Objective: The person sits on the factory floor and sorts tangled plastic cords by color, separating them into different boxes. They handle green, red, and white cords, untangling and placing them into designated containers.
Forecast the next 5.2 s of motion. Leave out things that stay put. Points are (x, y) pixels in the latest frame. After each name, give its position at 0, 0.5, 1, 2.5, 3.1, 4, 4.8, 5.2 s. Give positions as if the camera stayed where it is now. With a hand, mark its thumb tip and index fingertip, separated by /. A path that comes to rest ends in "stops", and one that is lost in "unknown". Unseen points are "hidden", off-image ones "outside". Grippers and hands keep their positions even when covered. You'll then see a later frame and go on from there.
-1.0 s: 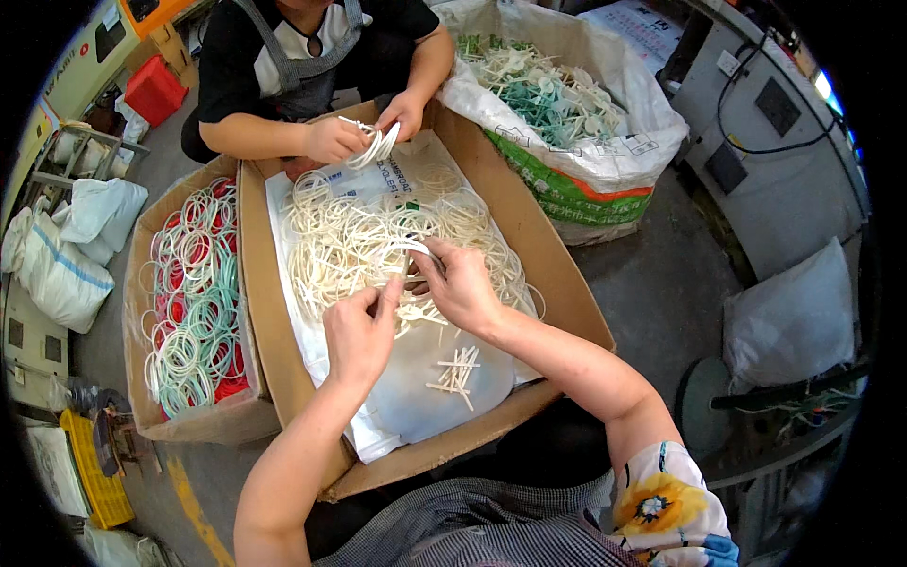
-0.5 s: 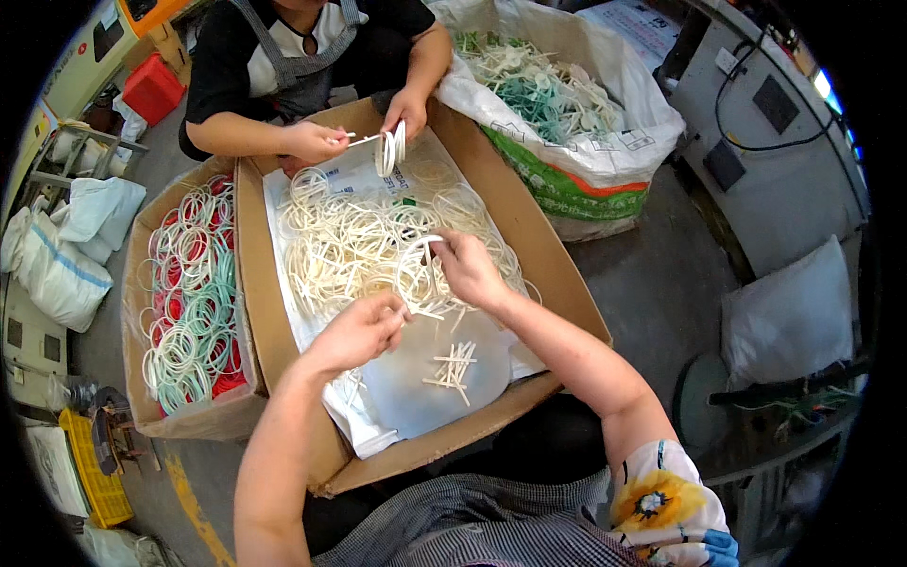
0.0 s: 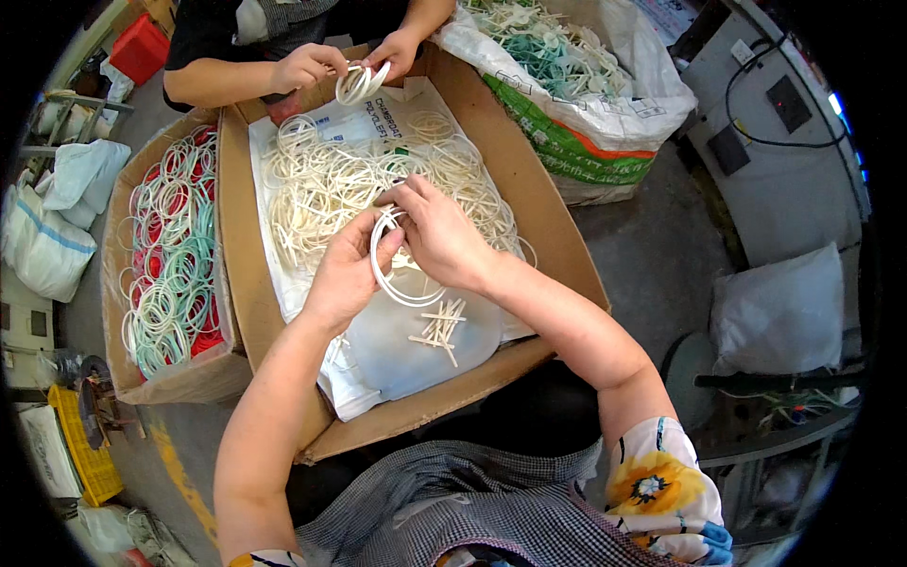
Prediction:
bunch of white plastic rings: (402, 258) (458, 271) (456, 235) (434, 252) (418, 267) (462, 248) (431, 255) (437, 232)
handful of short white plastic sticks: (379, 253) (367, 244) (361, 239) (386, 237) (355, 238) (320, 240) (348, 227) (349, 235)
left hand: (400, 236)/(399, 226) (365, 256)/(361, 249) (395, 239)/(395, 233) (403, 234)/(394, 239) (410, 247)/(414, 247) (330, 225)/(344, 236) (382, 218)/(367, 232) (367, 210)/(385, 223)
right hand: (405, 219)/(390, 205) (447, 248)/(451, 233) (445, 205)/(439, 206) (437, 235)/(426, 222) (430, 239)/(402, 214) (442, 228)/(436, 213) (425, 217)/(406, 214) (436, 198)/(425, 202)

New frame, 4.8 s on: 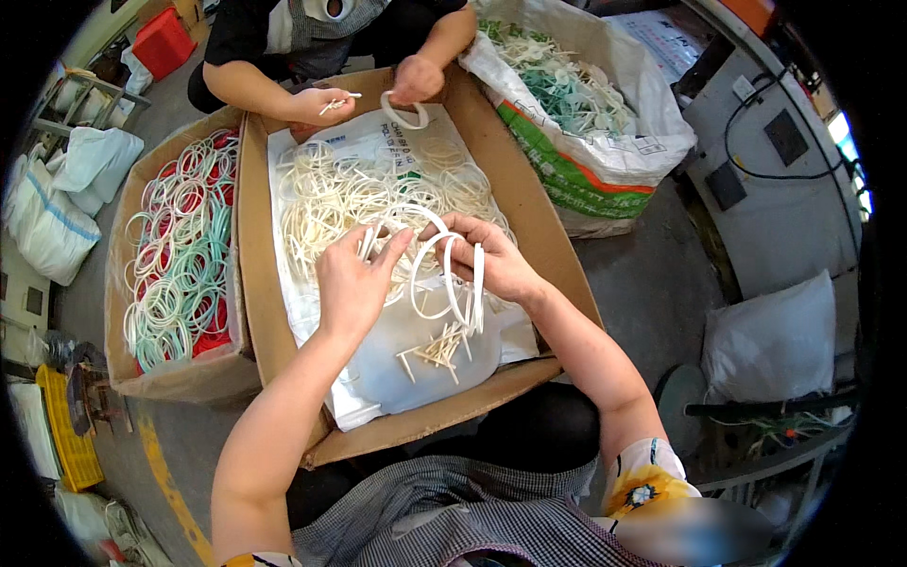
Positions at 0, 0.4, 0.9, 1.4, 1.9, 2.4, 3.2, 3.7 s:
bunch of white plastic rings: (445, 275) (449, 255) (458, 242) (457, 246) (446, 263) (444, 271) (472, 253) (448, 279)
handful of short white plastic sticks: (368, 242) (371, 249) (345, 227) (391, 274) (386, 248) (396, 274) (338, 245) hidden
left hand: (402, 237)/(385, 249) (390, 228)/(405, 241) (373, 224)/(373, 224) (397, 262)/(389, 241) (404, 267)/(409, 255) (412, 259)/(411, 256) (335, 184)/(363, 184) (408, 261)/(401, 260)
right hand: (442, 239)/(424, 235) (450, 222)/(440, 226) (467, 210)/(446, 212) (462, 214)/(438, 214) (438, 244)/(434, 217) (433, 253)/(435, 233) (455, 220)/(443, 212) (446, 249)/(441, 231)

